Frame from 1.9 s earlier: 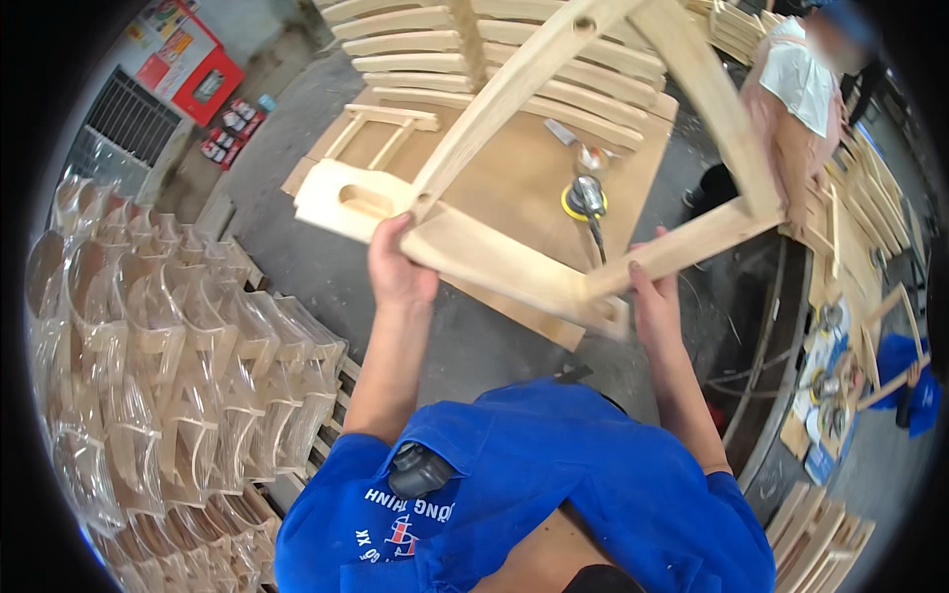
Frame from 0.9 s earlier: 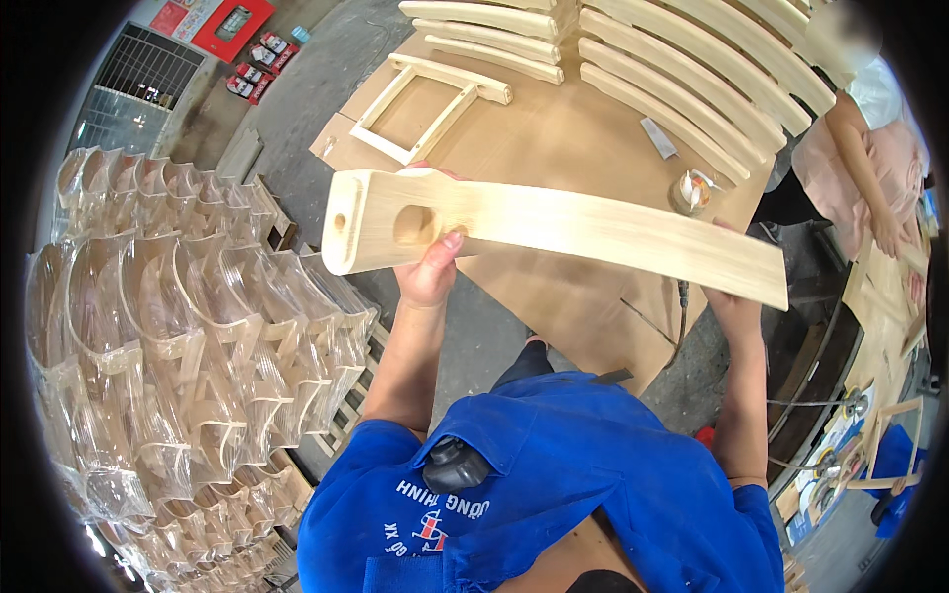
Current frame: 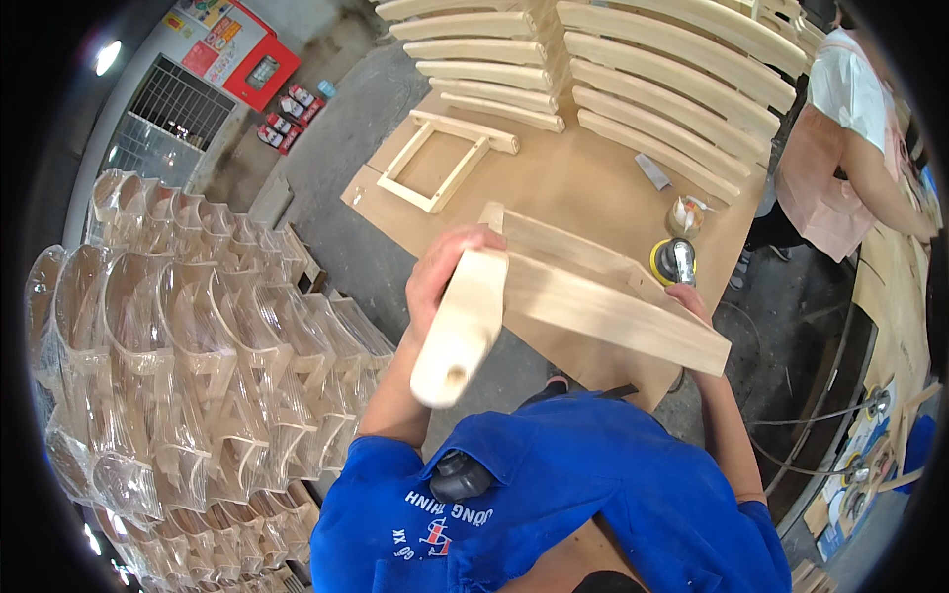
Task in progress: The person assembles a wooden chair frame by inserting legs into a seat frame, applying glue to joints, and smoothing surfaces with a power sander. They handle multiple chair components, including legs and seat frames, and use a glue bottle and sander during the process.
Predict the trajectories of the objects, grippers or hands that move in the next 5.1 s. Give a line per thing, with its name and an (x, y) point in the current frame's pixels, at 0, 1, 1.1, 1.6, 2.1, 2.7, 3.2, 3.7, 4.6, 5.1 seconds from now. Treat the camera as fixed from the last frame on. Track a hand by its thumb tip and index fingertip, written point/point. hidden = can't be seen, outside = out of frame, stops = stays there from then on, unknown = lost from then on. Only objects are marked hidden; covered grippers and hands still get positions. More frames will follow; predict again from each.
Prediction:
wooden chair side frame: (571, 296) (586, 145) (561, 125) (542, 104) (617, 113) (662, 248) (581, 252) (557, 279) (518, 210) (413, 170)
left hand: (506, 294)/(482, 240) (468, 193)/(481, 196) (447, 174)/(459, 178) (431, 169)/(432, 161) (405, 219)/(441, 162) (442, 272)/(381, 161) (368, 244)/(372, 150) (388, 173)/(376, 152) (618, 161)/(602, 136) (452, 245)/(471, 216)
right hand: (663, 318)/(670, 291) (740, 205)/(751, 177) (690, 256)/(685, 232) (552, 318)/(537, 268) (615, 354)/(605, 268) (633, 384)/(618, 315) (706, 405)/(652, 377) (703, 372)/(660, 359) (644, 362)/(640, 286) (563, 318)/(566, 283)

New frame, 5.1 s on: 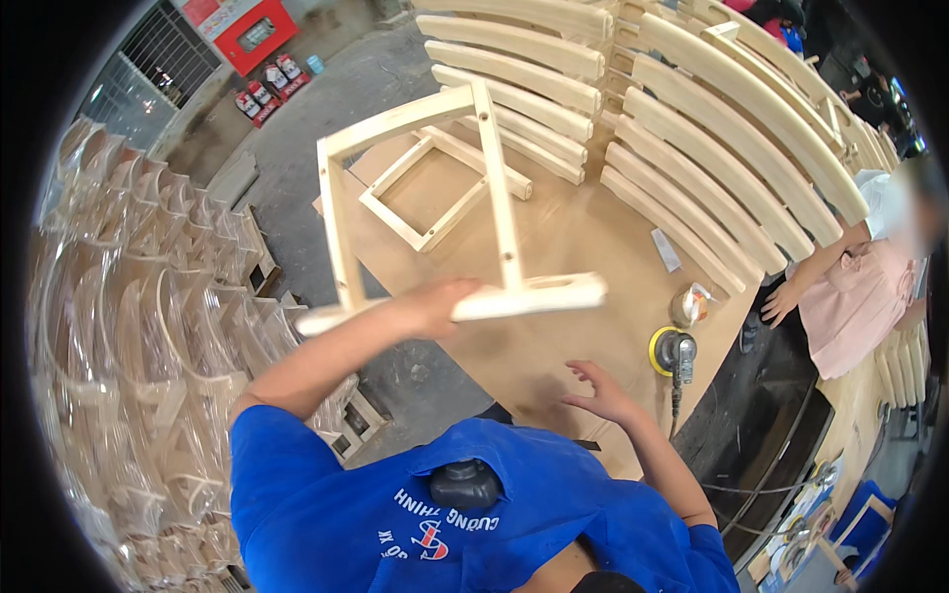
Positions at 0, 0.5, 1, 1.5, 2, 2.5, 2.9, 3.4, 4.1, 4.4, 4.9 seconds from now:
wooden chair side frame: (423, 215) (405, 193) (415, 191) (421, 186) (422, 187) (423, 184) (422, 187) (444, 192) (434, 186) (430, 183) (422, 178)
left hand: (459, 319)/(485, 286) (366, 242)/(393, 244) (373, 234)/(397, 239) (439, 233)/(428, 216) (443, 234)/(434, 221) (446, 232)/(437, 217) (442, 228)/(433, 215) (442, 216)/(440, 202) (582, 286)/(581, 261) (581, 314)/(578, 288) (542, 353)/(541, 329)
right hand: (562, 403)/(568, 365) (577, 420)/(592, 398) (584, 432)/(600, 414) (586, 446)/(601, 430) (584, 467)/(599, 451) (582, 466)/(600, 452) (577, 469)/(595, 457) (575, 473)/(595, 466) outside outside outside

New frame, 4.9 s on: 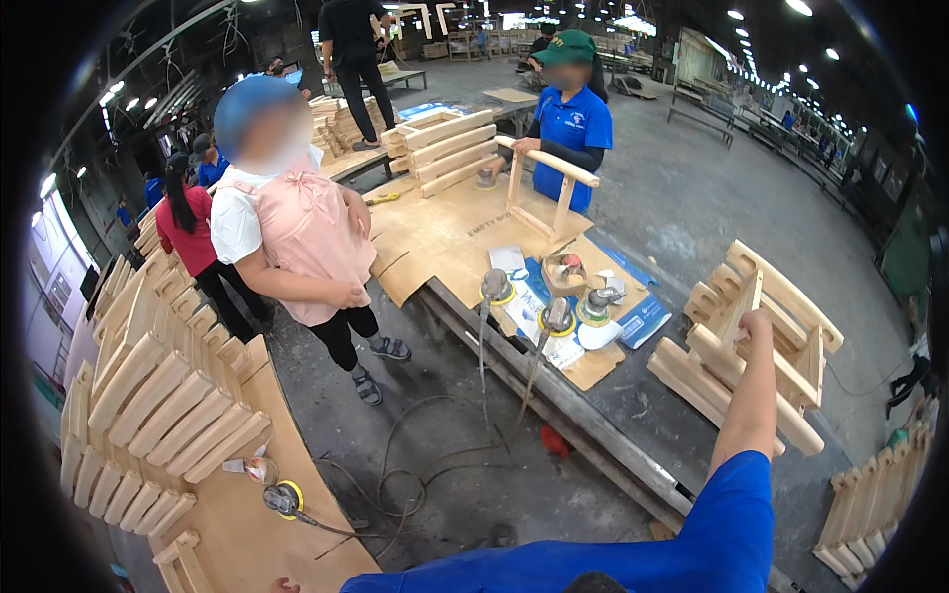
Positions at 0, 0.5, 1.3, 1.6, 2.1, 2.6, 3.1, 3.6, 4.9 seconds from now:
wooden chair side frame: (774, 338) (827, 253) (243, 533) (224, 548) (219, 566) (241, 562) (249, 582) (295, 582) (291, 585)
left hand: (297, 582)/(283, 574) (284, 577)/(272, 568) (236, 535)/(243, 523) (229, 559)/(242, 544) outside/(212, 588) outside/(213, 592) (232, 587)/(228, 579) (260, 572)/(253, 571) (323, 568)/(316, 566)
right hand: (742, 326)/(745, 323) (805, 291)/(807, 293) outside outside/(263, 579) outside/(283, 584) (233, 562)/(214, 491) (261, 510)/(257, 486) (329, 529)/(333, 520) (314, 511)/(310, 503)

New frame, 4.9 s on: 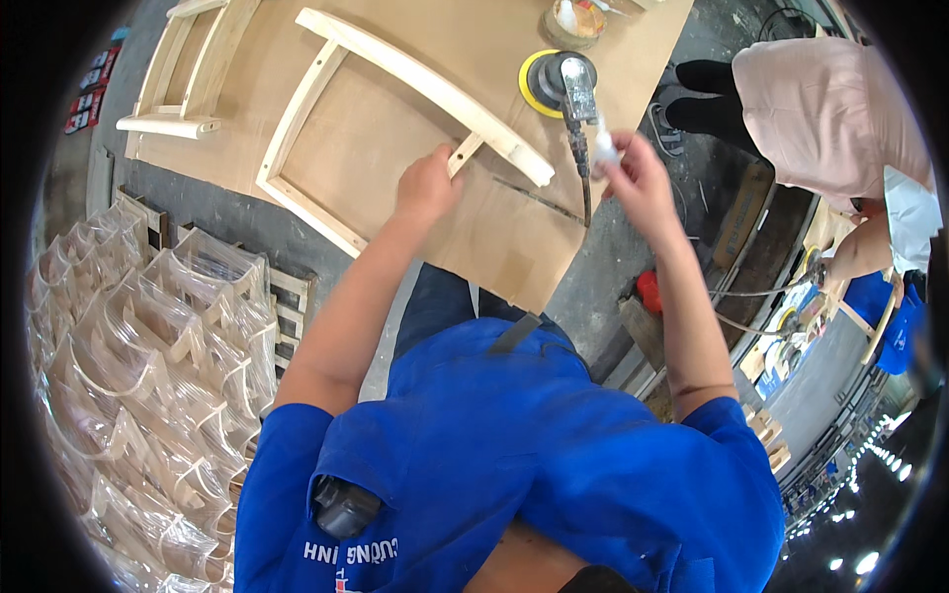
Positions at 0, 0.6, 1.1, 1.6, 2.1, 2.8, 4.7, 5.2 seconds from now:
small white glue bottle: (605, 148) (590, 204) (590, 198) (590, 191) (595, 10) (583, 22) stops
right hand: (599, 161)/(602, 143) (584, 205)/(590, 196) (585, 201)/(590, 192) (586, 195)/(591, 186) (579, 25)/(591, 21) (578, 6)/(594, 16) (576, 218)/(585, 210) (576, 211)/(585, 203)

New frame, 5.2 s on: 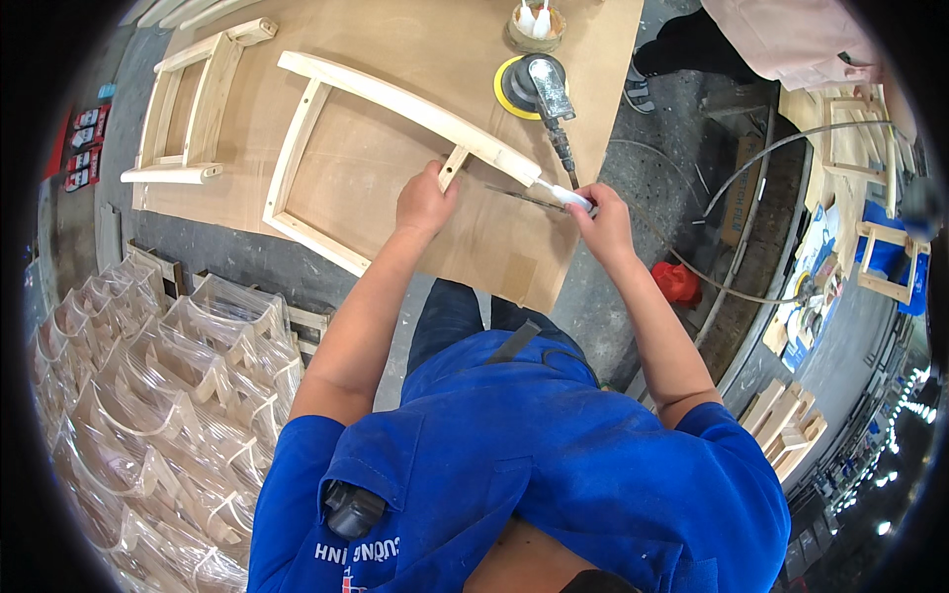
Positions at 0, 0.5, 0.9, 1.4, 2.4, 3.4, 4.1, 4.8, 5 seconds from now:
small white glue bottle: (572, 199) (570, 198) (567, 196) (570, 194) (574, 205) (552, 182) (564, 16) (553, 19) (553, 19)
power sander with yellow pad: (534, 86) (534, 86) (534, 86) (534, 86) (534, 86) (534, 86) (534, 86) (546, 96) (573, 149)
right hand: (570, 206)/(578, 198) (568, 205)/(575, 196) (564, 203)/(572, 195) (566, 203)/(574, 194) (571, 209)/(576, 203) (548, 190)/(553, 183) (559, 27)/(567, 31) (553, 113)/(563, 66) (587, 175)/(587, 122)

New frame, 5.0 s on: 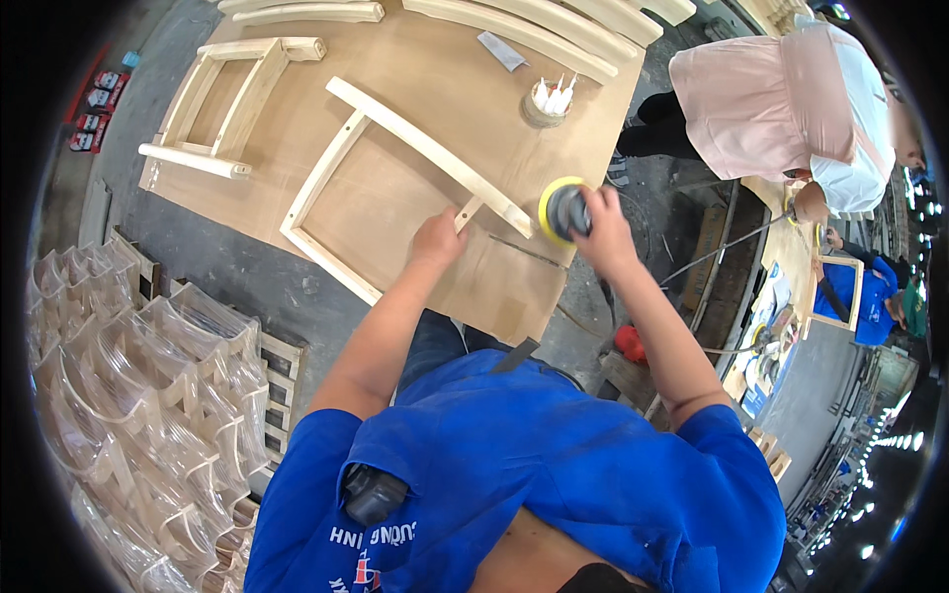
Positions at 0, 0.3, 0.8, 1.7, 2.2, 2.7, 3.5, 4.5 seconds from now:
wooden chair side frame: (385, 196) (383, 193) (383, 193) (384, 195) (384, 194) (389, 199) (383, 203) (385, 157)
power sander with yellow pad: (568, 211) (539, 242) (547, 251) (528, 234) (550, 250) (552, 249) (585, 374) (571, 388)
left hand: (465, 227)/(455, 218) (465, 228)/(455, 217) (466, 226)/(455, 215) (465, 227)/(455, 213) (463, 226)/(453, 214) (463, 227)/(451, 214) (487, 225)/(484, 183) (449, 140)/(425, 110)
right hand: (576, 233)/(581, 189) (555, 264)/(534, 228) (559, 262)/(537, 230) (541, 260)/(529, 219) (562, 269)/(547, 231) (564, 270)/(548, 234) (585, 380)/(605, 369) (572, 388)/(594, 380)

